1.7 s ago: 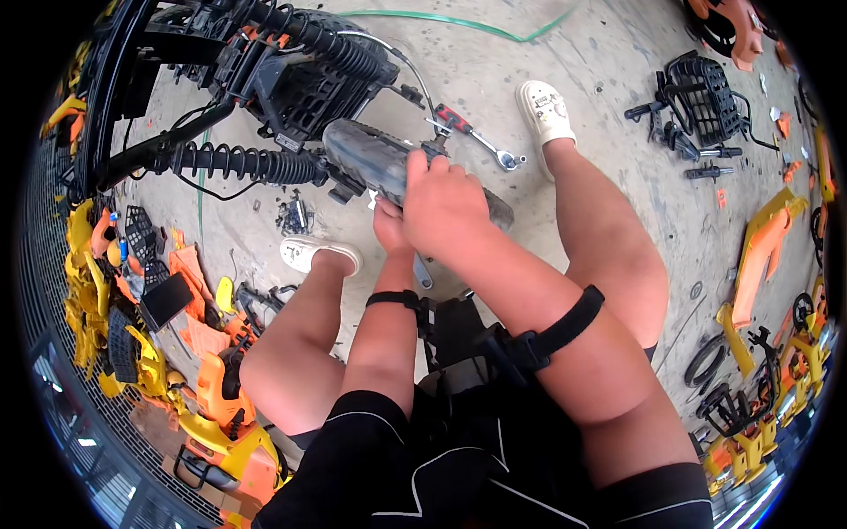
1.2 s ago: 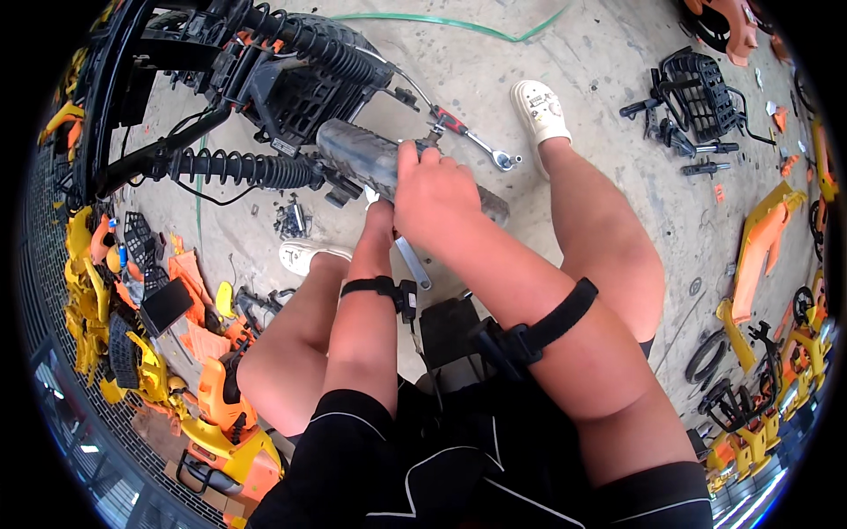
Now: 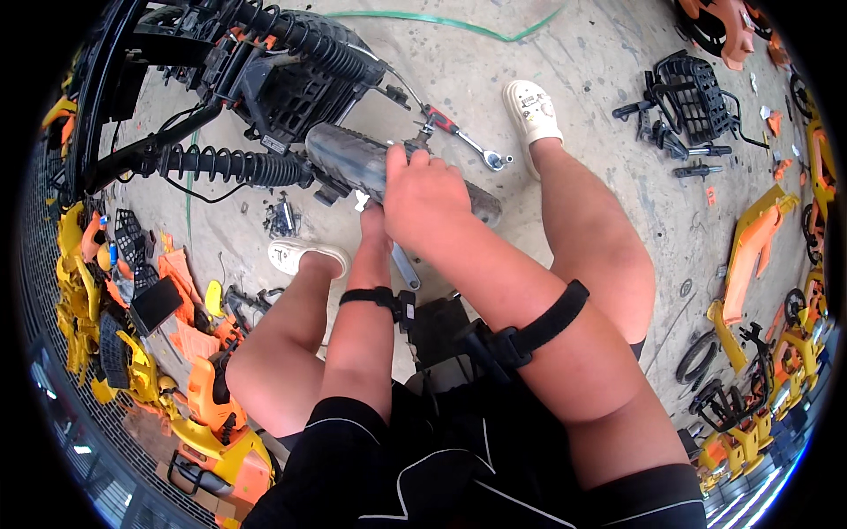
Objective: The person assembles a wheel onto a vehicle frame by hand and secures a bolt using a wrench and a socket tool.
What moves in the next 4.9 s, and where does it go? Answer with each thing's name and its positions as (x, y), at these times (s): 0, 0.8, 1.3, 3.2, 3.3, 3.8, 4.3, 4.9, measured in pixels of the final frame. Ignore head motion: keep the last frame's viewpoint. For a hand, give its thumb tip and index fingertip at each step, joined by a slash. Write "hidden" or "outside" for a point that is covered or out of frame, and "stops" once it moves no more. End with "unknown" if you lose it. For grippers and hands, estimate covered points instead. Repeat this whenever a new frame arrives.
black wheel with treaded tire: (380, 168) (375, 169) (362, 178) (378, 164) (379, 164) (376, 166) stops
left hand: (378, 193)/(393, 191) (370, 195)/(383, 204) (365, 199)/(385, 203) (388, 209)/(395, 208) stops
right hand: (398, 207)/(405, 151) (390, 211)/(401, 157) (390, 218)/(401, 164) (411, 196)/(428, 149) (413, 196)/(429, 149) (410, 198)/(425, 146) (410, 200)/(427, 142) (405, 203)/(420, 147)

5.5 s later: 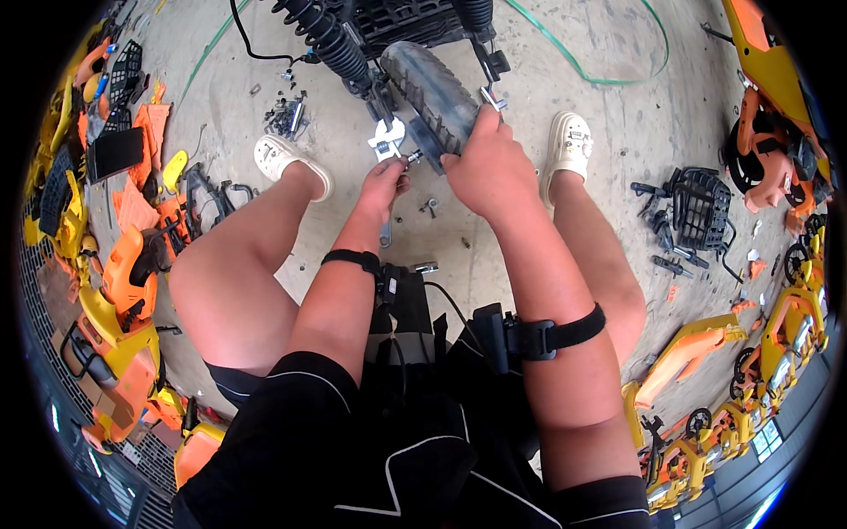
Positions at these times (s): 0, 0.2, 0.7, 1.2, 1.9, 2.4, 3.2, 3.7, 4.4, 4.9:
black wheel with treaded tire: (439, 112) (441, 110) (442, 120) (444, 118) (443, 117) (441, 121) (438, 122) (432, 107) (445, 102) (455, 98)
round black drum brake plate: hidden hidden (357, 83) (357, 83) (357, 83) (357, 83) (357, 83) (357, 83) (376, 98) (390, 110)
small silver slotted plate: (398, 151) (399, 151) (401, 150) (397, 145) (380, 153) (378, 183) (366, 177) stops
small silver axle nut: (408, 160) (409, 159) hidden hidden hidden hidden hidden (366, 186) stops
left hand: (404, 160)/(407, 162) (404, 158)/(407, 159) (420, 150)/(420, 149) (416, 151)/(419, 152) (397, 155)/(405, 158) (391, 187)/(396, 192) (376, 185)/(371, 185) (360, 174)/(352, 171) (366, 102)/(366, 85) (387, 129)/(378, 110)
right hand: (452, 161)/(491, 120) (457, 158)/(496, 118) (460, 154)/(504, 111) (461, 146)/(503, 106) (453, 131)/(497, 106) (459, 132)/(509, 106) (460, 151)/(505, 117) (453, 149)/(496, 110) (455, 144)/(501, 107) (470, 132)/(517, 104)

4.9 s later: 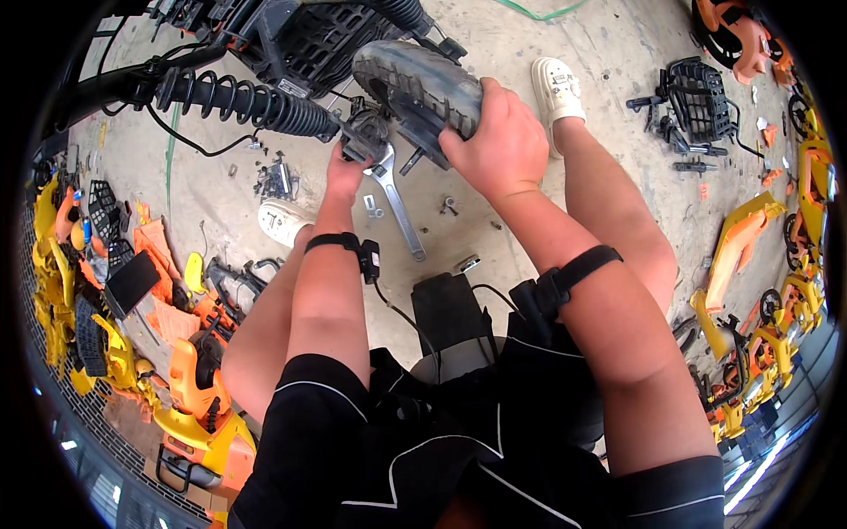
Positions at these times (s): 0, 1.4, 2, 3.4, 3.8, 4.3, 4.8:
black wheel with treaded tire: (423, 106) (420, 92) (396, 99) (402, 154) (396, 151) (396, 152) (393, 146)
round black drum brake plate: (367, 136) (377, 166) (362, 168) (347, 165) (345, 166) (367, 151) (362, 150)
left hand: (373, 154)/(356, 139) (368, 165)/(363, 160) (367, 165)/(354, 164) (390, 153)/(360, 151) (399, 156)/(358, 150) (408, 148)/(379, 139) (403, 142)/(369, 130)
right hand: (454, 132)/(486, 84) (414, 117)/(452, 82) (392, 133)/(435, 90) (412, 186)/(427, 154) (411, 167)/(416, 155) (387, 154)/(405, 142) (370, 133)/(394, 123)

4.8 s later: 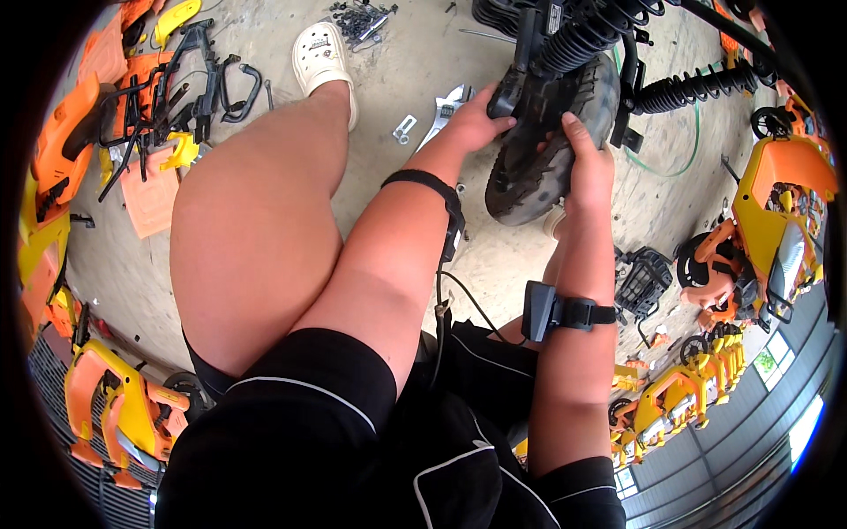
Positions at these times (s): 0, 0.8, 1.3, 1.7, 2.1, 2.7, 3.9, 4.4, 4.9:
black wheel with treaded tire: (553, 136) (554, 132) (553, 132) (549, 135) (547, 136) (568, 137) (588, 129) stops
round black drum brake plate: (504, 99) (506, 99) (511, 104) (517, 109) (516, 111) (529, 123) (539, 115) (531, 118) (531, 117)
left hand: (514, 125)/(491, 85) (511, 126)/(495, 79) (511, 133)/(504, 84) (518, 140)/(503, 88) (516, 140)/(503, 89) (540, 153)/(518, 103) (546, 156)/(525, 121) (544, 147)/(499, 128) (550, 148)/(515, 123)
right hand: (566, 117)/(565, 124) (571, 112)/(571, 114) (563, 109)/(565, 114) (560, 102)/(563, 111) (558, 96)/(561, 107) (590, 101)/(584, 114) (596, 158)/(634, 160) (599, 160)/(631, 160) (601, 157)/(639, 158)

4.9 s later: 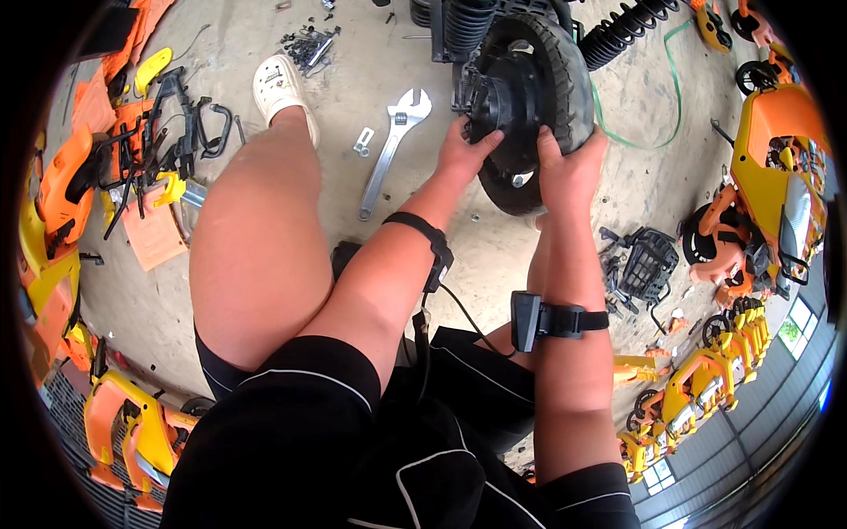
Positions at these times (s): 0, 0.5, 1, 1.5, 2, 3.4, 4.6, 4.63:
black wheel with treaded tire: (529, 108) (525, 109) (521, 114) (522, 110) (511, 104) (512, 100) (482, 72) (480, 72)
round black drum brake plate: (479, 107) (477, 103) (467, 105) (470, 109) (464, 111) (463, 104) (432, 90) (431, 90)
left hand: (501, 134)/(467, 117) (495, 126)/(466, 119) (482, 139)/(453, 106) (479, 139)/(464, 124) (464, 136)/(454, 121) (464, 132)/(460, 124) (453, 110)/(438, 109) (455, 110)/(440, 110)
right hand: (545, 129)/(591, 122) (529, 132)/(583, 133) (516, 145)/(572, 143) (521, 146)/(575, 146) (501, 149)/(559, 143) (506, 155)/(561, 144) (490, 133)/(532, 121) (490, 134)/(531, 123)

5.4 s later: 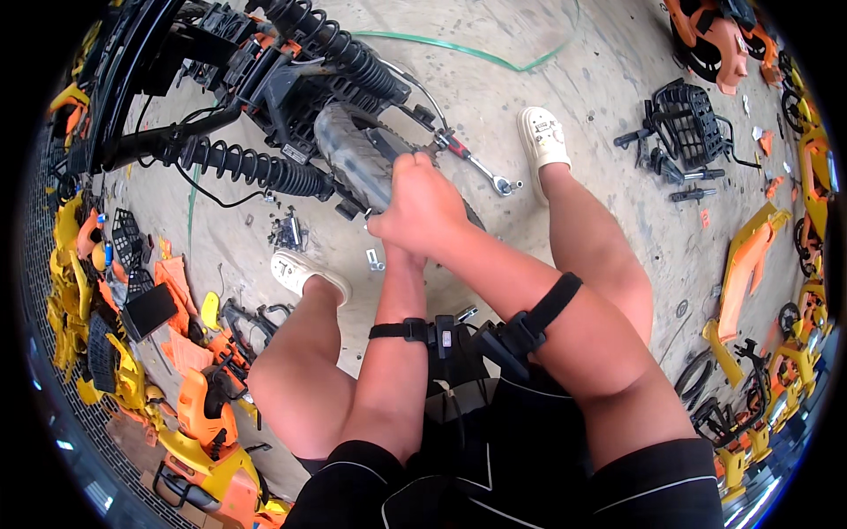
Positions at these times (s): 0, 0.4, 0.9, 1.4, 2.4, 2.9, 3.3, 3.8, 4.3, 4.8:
black wheel with treaded tire: (371, 161) (374, 164) (393, 178) (397, 179) (395, 180) (392, 167) (390, 164) stops
left hand: (398, 192)/(404, 194) (392, 196)/(404, 201) (376, 182)/(376, 188) (412, 180)/(372, 198) (421, 183)/(378, 194) (437, 178)/(391, 188) (444, 185)/(389, 188) stops
right hand: (382, 223)/(407, 183) (381, 221)/(407, 179) (386, 183)/(393, 180) (442, 149)/(454, 161) (436, 136)/(449, 155) (455, 131)/(462, 143) (457, 123)/(458, 137) (456, 128)/(465, 142) (456, 128)/(454, 140) (462, 125)/(450, 133)

